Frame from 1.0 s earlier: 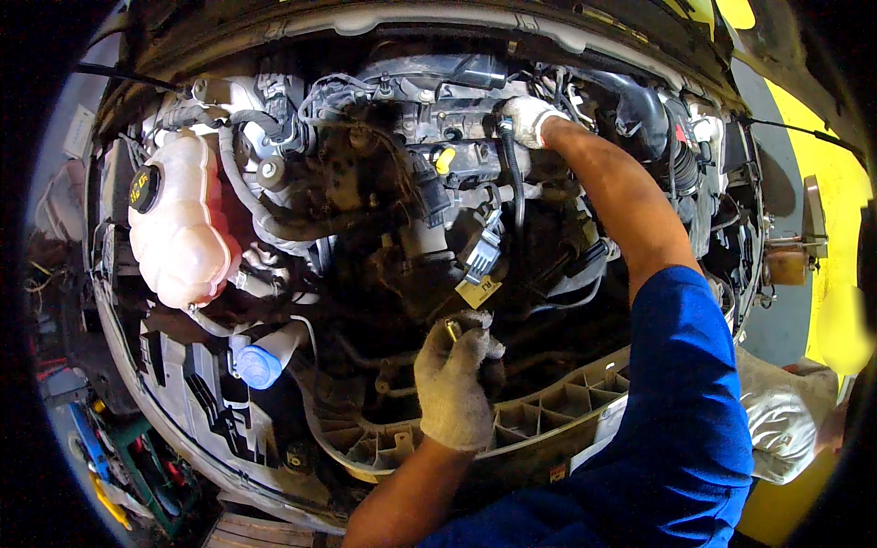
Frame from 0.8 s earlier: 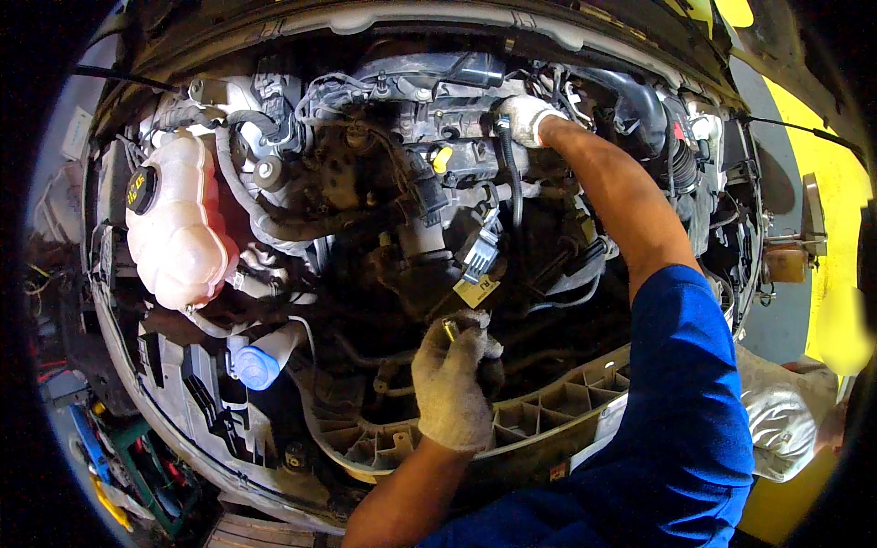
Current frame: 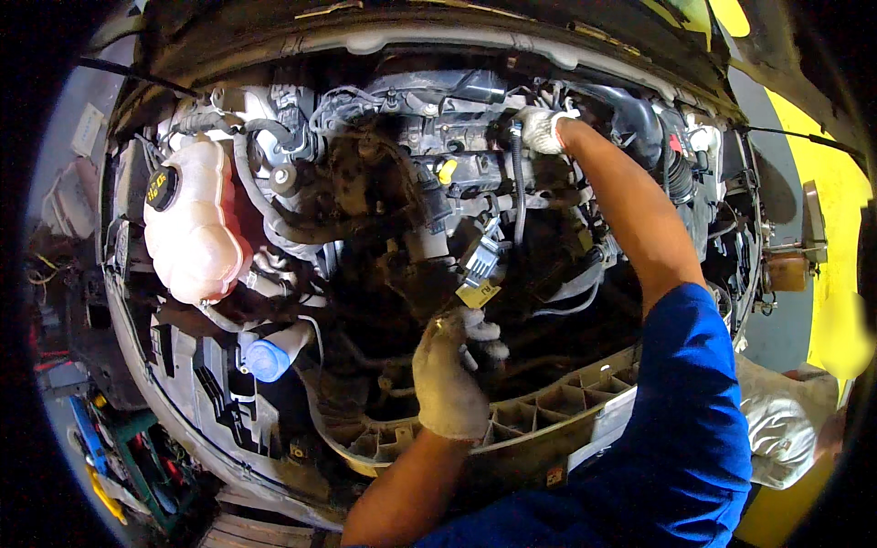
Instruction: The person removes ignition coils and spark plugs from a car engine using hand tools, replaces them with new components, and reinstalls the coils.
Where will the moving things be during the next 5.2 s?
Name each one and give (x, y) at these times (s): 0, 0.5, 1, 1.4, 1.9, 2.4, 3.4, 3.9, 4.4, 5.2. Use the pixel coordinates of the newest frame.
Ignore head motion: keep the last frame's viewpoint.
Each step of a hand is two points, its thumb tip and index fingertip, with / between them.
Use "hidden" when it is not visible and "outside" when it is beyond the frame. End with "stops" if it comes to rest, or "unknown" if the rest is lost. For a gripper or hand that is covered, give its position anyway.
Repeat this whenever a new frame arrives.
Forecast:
small yellow-handled pick tool: (440, 323) (486, 327) (614, 148) (561, 129) hidden hidden hidden hidden hidden hidden
left hand: (458, 318)/(473, 314) (481, 314)/(492, 295) (472, 309)/(489, 303) (470, 317)/(491, 312) (468, 317)/(491, 313) (463, 313)/(491, 315) (454, 313)/(487, 315) (458, 304)/(486, 313) (459, 310)/(494, 312) (488, 291)/(504, 283)
right hand: (529, 140)/(515, 135) (529, 362)/(522, 341) (623, 152)/(622, 150) (567, 126)/(567, 118) (562, 136)/(559, 130) (549, 119)/(550, 97) (552, 133)/(541, 108) (622, 43)/(610, 29) (634, 27)/(632, 15) (463, 129)/(473, 123)

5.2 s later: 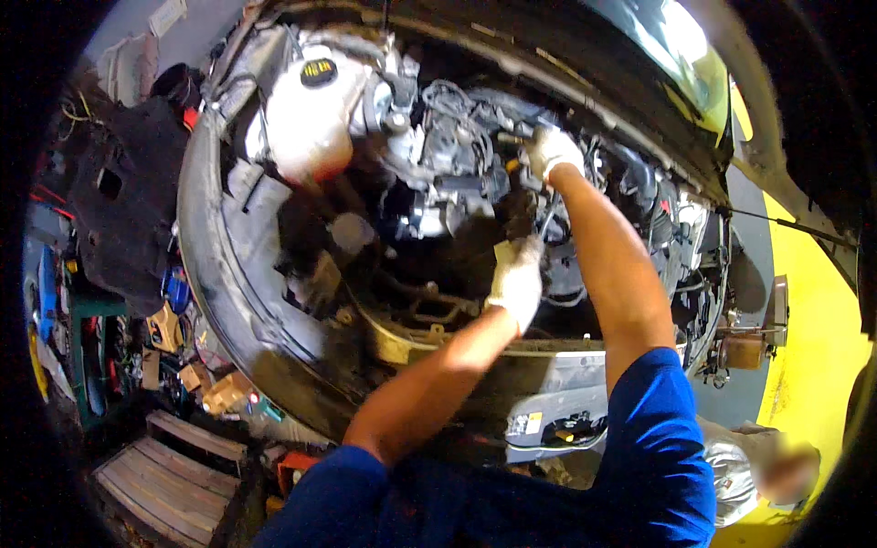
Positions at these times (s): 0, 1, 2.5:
left hand: (529, 238)/(535, 242) (464, 253)/(460, 230) (464, 256)/(459, 233)
right hand: (527, 141)/(533, 140) (499, 138)/(495, 130) (489, 143)/(489, 139)

